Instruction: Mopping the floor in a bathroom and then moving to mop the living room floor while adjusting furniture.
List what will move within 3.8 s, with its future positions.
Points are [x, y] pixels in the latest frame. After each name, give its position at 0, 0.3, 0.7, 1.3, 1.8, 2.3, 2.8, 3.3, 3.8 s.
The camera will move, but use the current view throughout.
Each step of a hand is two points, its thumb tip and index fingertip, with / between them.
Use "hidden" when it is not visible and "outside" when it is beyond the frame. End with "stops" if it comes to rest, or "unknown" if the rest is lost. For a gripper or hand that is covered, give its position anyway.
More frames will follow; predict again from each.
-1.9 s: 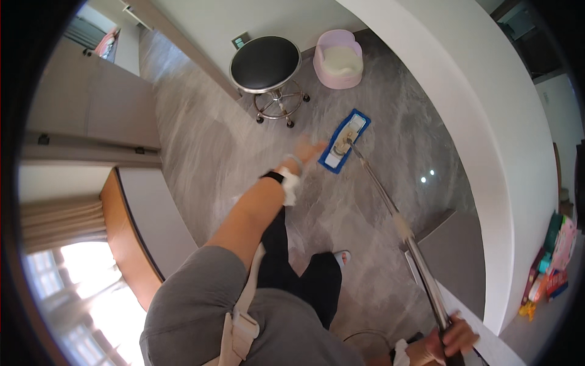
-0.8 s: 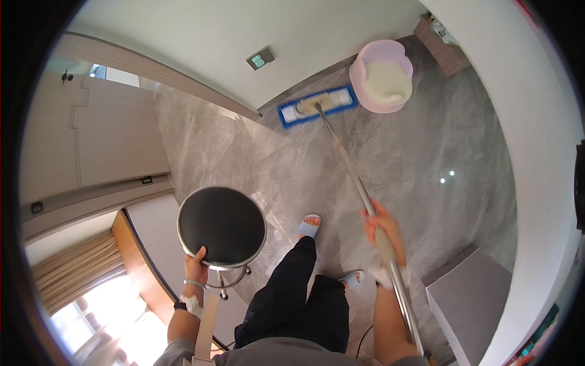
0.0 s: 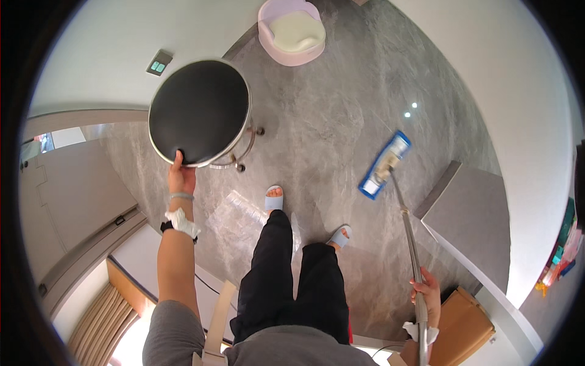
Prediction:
flat mop with blue pad and metal pole: [385, 166] [386, 121] [346, 23] [319, 21] [311, 33] [301, 3] outside [319, 20] [442, 186]
black round rolling stool: [201, 116] [203, 89] stops
pink and cream child seat: [292, 31] [292, 31] [292, 31] [278, 35] [274, 55] [282, 59] stops
left hand: [179, 153]/[182, 146] [175, 124]/[181, 119] [187, 239]/[185, 230] [212, 286]/[210, 281] [224, 288]/[222, 283] [217, 313]/[215, 310] [217, 288]/[216, 284] [251, 238]/[249, 225] [372, 301]/[392, 292]
right hand: [415, 287]/[419, 269] [420, 234]/[420, 220] [398, 87]/[392, 87] [372, 84]/[368, 81] [376, 115]/[373, 107] [388, 88]/[376, 80] [321, 85]/[341, 78] [364, 241]/[376, 207] [363, 344]/[375, 322]

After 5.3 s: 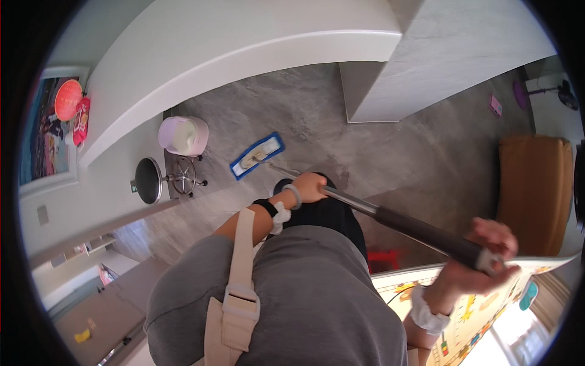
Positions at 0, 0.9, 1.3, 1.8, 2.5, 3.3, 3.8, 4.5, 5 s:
flat mop with blue pad and metal pole: [257, 156] [414, 139] [485, 158] [487, 153] [500, 150] [517, 211] [509, 137] [520, 90] [529, 82]
left hand: [327, 197]/[320, 190] [438, 151]/[430, 146] [488, 139]/[482, 137] [496, 102]/[493, 102] [479, 77]/[476, 81] [489, 174]/[486, 177] [461, 76]/[459, 78] [473, 45]/[473, 47] [486, 65]/[485, 69]
right hand: [519, 270]/[501, 237] [569, 127]/[566, 136] unknown

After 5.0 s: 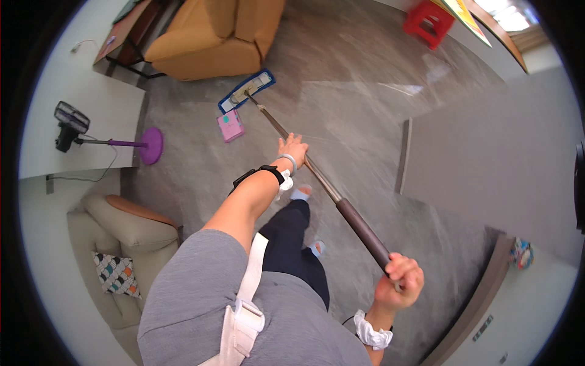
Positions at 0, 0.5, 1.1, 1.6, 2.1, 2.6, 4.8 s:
flat mop with blue pad and metal pole: [247, 91] [365, 209] [179, 217] [175, 174] [150, 132] [111, 94] [125, 24]
small pink box: [230, 126] [230, 126] [190, 194] [188, 149] [329, 85] stops
left hand: [301, 158]/[305, 150] [391, 297]/[396, 291] [278, 263]/[277, 258] [277, 236]/[280, 231] [244, 153]/[243, 151] [169, 101]/[168, 100] [146, 2]/[145, 2]
right hand: [411, 278]/[401, 285] outside outside outside [177, 295]/[212, 302] [112, 87]/[120, 95] unknown

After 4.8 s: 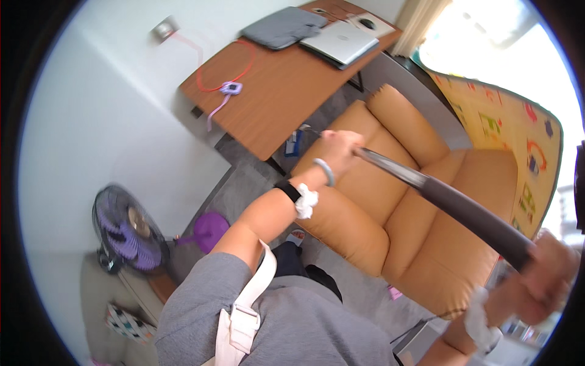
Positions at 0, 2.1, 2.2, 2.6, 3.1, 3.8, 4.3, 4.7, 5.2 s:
flat mop with blue pad and metal pole: [294, 141] [209, 209] [196, 206] [194, 239] [193, 241] [207, 336] [189, 361] [142, 332] [153, 358]
left hand: [360, 153]/[361, 152] [320, 181]/[306, 190] [304, 179]/[291, 190] [297, 214]/[289, 216] [266, 196]/[261, 203] [291, 292]/[280, 295] [262, 347]/[256, 345] [189, 310]/[187, 314] [202, 344]/[200, 346]

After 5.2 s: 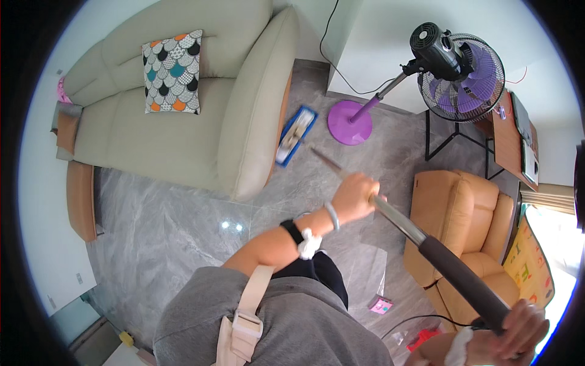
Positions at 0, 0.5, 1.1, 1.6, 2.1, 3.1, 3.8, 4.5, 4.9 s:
flat mop with blue pad and metal pole: [296, 135] [309, 136] [295, 194] [345, 270] [192, 266] [185, 339] [127, 296] [105, 297] [149, 356]
left hand: [384, 200]/[366, 199] [379, 174]/[363, 179] [367, 237]/[353, 235] [377, 343]/[377, 336] [272, 333]/[270, 329] [221, 361]/[218, 356] [163, 342]/[162, 340] [143, 321]/[140, 316] outside
right hand: [521, 353]/[513, 356] [498, 363]/[496, 349] outside unknown

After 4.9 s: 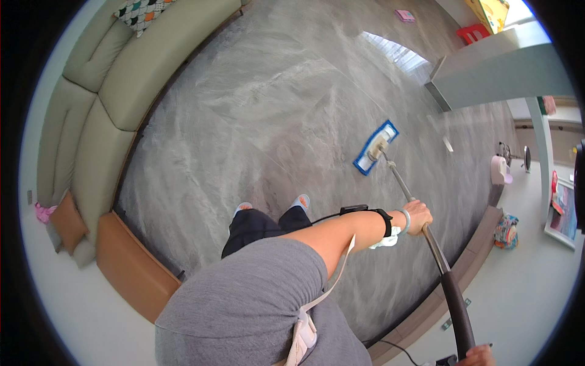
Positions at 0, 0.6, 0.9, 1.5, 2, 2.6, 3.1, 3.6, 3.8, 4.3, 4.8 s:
flat mop with blue pad and metal pole: [377, 147] [158, 199] [124, 222] [140, 222] [106, 197] [130, 177] [142, 131] [139, 193] [118, 252] [105, 271] [88, 228]
left hand: [424, 231]/[419, 226] [263, 236]/[259, 236] [175, 226]/[170, 225] [233, 253]/[228, 252] [152, 208]/[147, 198] [220, 207]/[216, 206] [207, 177]/[206, 173] [216, 207]/[214, 206] [170, 219]/[167, 222] [120, 216]/[121, 217] [75, 237]/[78, 237]
right hand: outside [407, 350]/[398, 346] [203, 287]/[207, 289] [319, 338]/[313, 338] [169, 228]/[170, 234] [266, 305]/[268, 310] [245, 268]/[241, 272] [427, 312]/[409, 317] [156, 214]/[173, 230] unknown

